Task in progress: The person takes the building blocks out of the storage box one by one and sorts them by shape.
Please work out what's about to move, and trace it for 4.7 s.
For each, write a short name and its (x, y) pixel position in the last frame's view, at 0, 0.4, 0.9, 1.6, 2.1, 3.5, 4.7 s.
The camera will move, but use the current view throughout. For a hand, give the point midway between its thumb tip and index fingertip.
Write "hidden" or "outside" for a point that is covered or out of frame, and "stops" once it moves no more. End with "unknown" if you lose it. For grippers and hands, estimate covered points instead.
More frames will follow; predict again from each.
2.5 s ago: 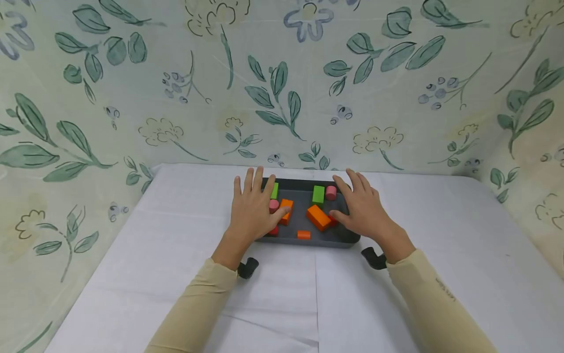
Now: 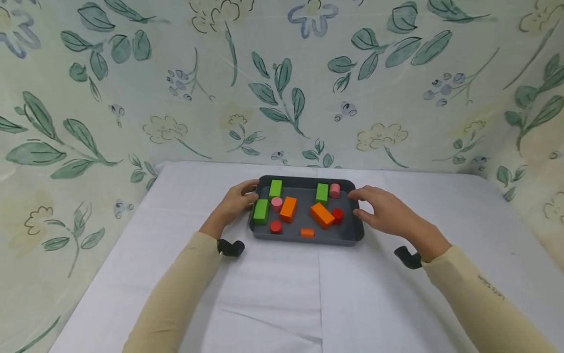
orange rectangular block: (322, 216) (322, 216) (322, 216) (319, 216) (315, 210) (372, 181) (369, 191)
right hand: (357, 206) (346, 207) (328, 211) (324, 217) (319, 212) (375, 180) (373, 189)

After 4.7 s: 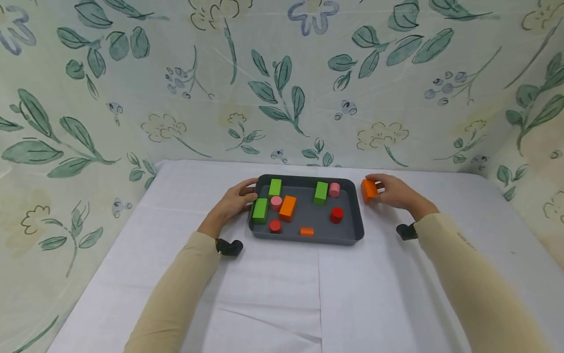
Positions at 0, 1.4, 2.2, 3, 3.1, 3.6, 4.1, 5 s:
right hand: (373, 189) (371, 191) (361, 180) (325, 181) (323, 182) (324, 190) (324, 197) (323, 190)

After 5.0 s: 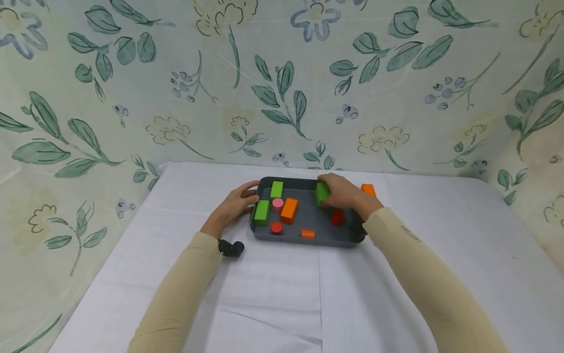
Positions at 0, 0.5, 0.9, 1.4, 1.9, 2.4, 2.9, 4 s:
green rectangular block: (323, 194) (337, 191) (361, 186) (383, 186) (397, 190) (392, 191) (391, 194) (385, 196)
right hand: (324, 193) (337, 190) (363, 185) (385, 186) (397, 189) (395, 190) (395, 194) (387, 195)

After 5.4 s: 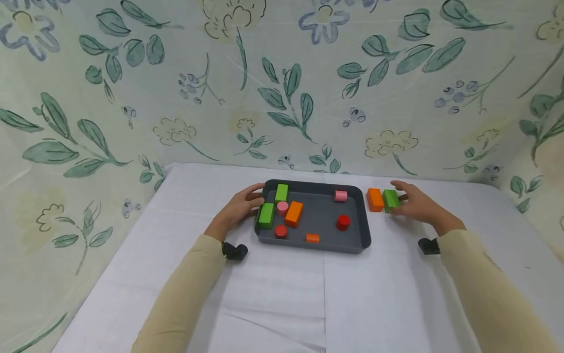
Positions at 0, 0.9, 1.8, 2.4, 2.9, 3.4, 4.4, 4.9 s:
orange rectangular block: (293, 214) (293, 214) (293, 214) (294, 212) (295, 211) (302, 206) (359, 185) (381, 187)
right hand: (394, 197) (349, 181) (298, 205) (295, 215) (296, 212) (303, 206) (362, 184) (382, 188)

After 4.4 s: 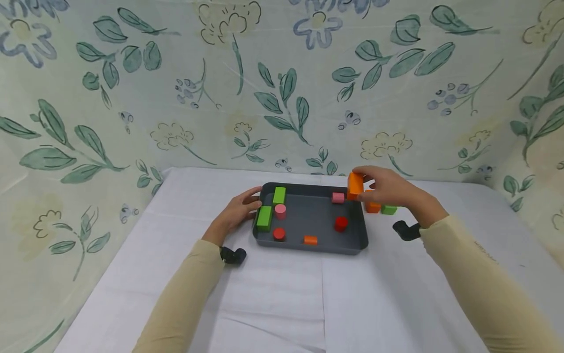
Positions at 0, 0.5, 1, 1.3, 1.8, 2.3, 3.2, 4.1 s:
orange rectangular block: (355, 186) (376, 188) (398, 193) (407, 198) (405, 202) stops
right hand: (358, 186) (378, 189) (401, 194) (413, 197) (411, 202) (410, 202) (409, 200) (356, 178)

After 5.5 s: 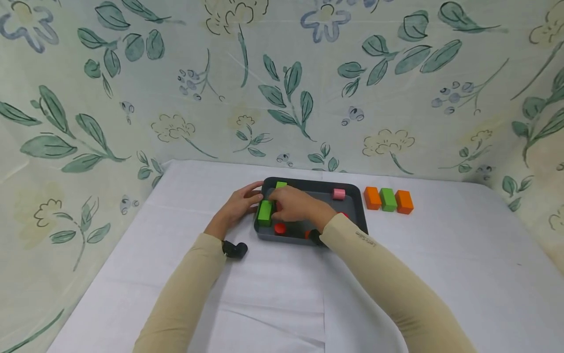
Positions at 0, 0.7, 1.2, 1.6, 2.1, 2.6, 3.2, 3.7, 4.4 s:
green rectangular block: (265, 213) (267, 212) (269, 212) (273, 205) (278, 198) (287, 197) (315, 188) (342, 185) (384, 181)
right hand: (274, 210) (271, 213) (273, 213) (277, 204) (281, 197) (289, 196) (319, 187) (348, 184) (389, 181)

